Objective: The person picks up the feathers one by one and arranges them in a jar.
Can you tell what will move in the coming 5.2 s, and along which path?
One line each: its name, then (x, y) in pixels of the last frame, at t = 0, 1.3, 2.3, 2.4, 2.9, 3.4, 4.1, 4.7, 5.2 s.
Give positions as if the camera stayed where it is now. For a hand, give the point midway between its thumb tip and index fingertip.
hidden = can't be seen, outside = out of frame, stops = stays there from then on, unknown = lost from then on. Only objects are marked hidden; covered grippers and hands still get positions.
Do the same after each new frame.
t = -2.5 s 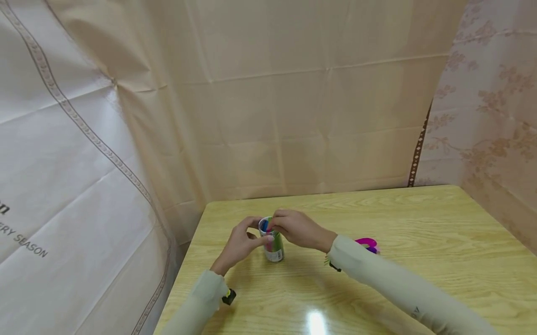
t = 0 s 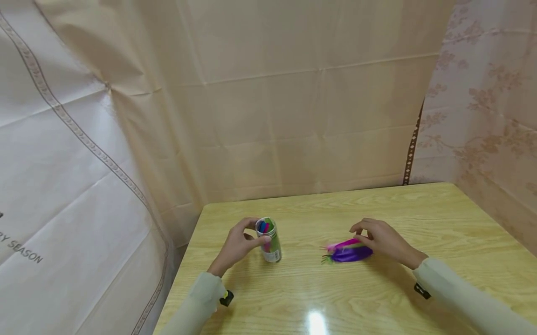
purple feather: (349, 254) (349, 254) (350, 255) (351, 254) (350, 250) (348, 243) (345, 234) (339, 227) (334, 224)
right hand: (353, 235) (365, 251) (367, 250) (367, 249) (367, 241) (366, 236) (363, 228) (358, 221) (353, 217)

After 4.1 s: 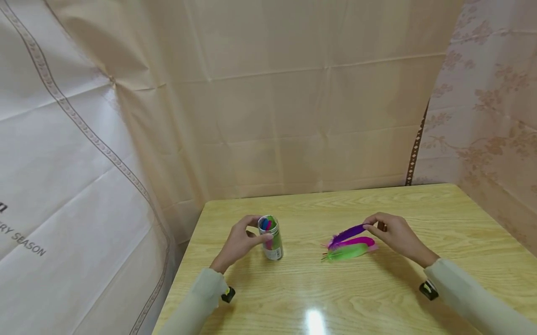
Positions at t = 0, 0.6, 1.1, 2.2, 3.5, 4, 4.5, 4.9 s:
purple feather: (347, 234) (341, 227) (337, 223) (317, 214) (290, 209) (282, 214) (273, 220) (269, 225)
right hand: (365, 227) (361, 220) (355, 216) (334, 206) (307, 201) (297, 207) (281, 217) (273, 223)

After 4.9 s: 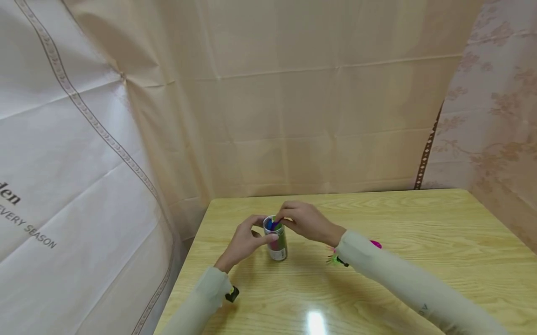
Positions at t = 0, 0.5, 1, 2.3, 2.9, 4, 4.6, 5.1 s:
light green feather: (334, 260) (334, 260) (334, 260) (334, 260) (334, 260) (334, 260) (369, 262) (367, 262)
magenta feather: (375, 244) (375, 244) (375, 244) (375, 244) (375, 244) (375, 244) (375, 244) (359, 248)
right hand: (279, 223) (275, 228) (275, 227) (337, 229) (355, 238) (366, 249) stops

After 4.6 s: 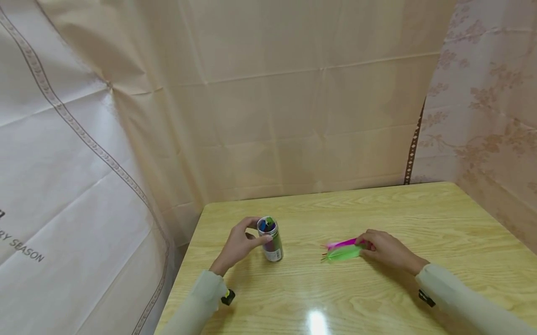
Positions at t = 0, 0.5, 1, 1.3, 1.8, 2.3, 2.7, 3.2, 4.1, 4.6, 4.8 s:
light green feather: (345, 253) (344, 253) (344, 251) (345, 250) (341, 249) (336, 241) (335, 240) (332, 233) (320, 224) (314, 220) (308, 217)
pale pink feather: (332, 245) (333, 244) (333, 243) (339, 243) (354, 255) stops
right hand: (358, 248) (358, 249) (361, 251) (362, 247) (362, 244) (360, 238) (358, 233) (354, 228) (344, 218) (337, 212) (333, 210)

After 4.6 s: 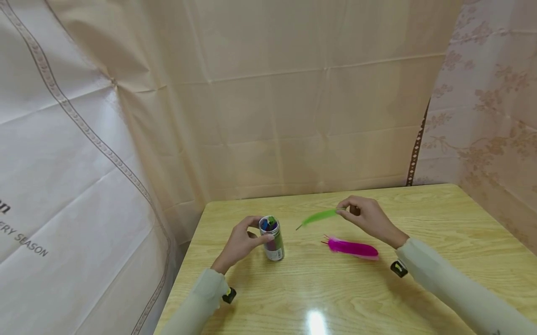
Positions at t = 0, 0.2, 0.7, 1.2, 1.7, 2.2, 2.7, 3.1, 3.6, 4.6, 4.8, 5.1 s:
light green feather: (319, 217) (315, 214) (307, 210) (300, 207) (298, 205) (297, 204) (291, 204) (285, 211) (276, 219) (271, 225) stops
right hand: (339, 212) (335, 210) (327, 206) (319, 203) (317, 199) (316, 197) (311, 200) (301, 202) (287, 210) (272, 225) stops

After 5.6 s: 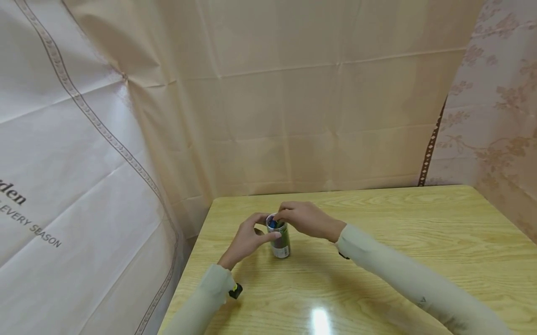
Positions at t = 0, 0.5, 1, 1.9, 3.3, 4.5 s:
right hand: (280, 222) (307, 217) (339, 225) (366, 242) (375, 247) (377, 238)

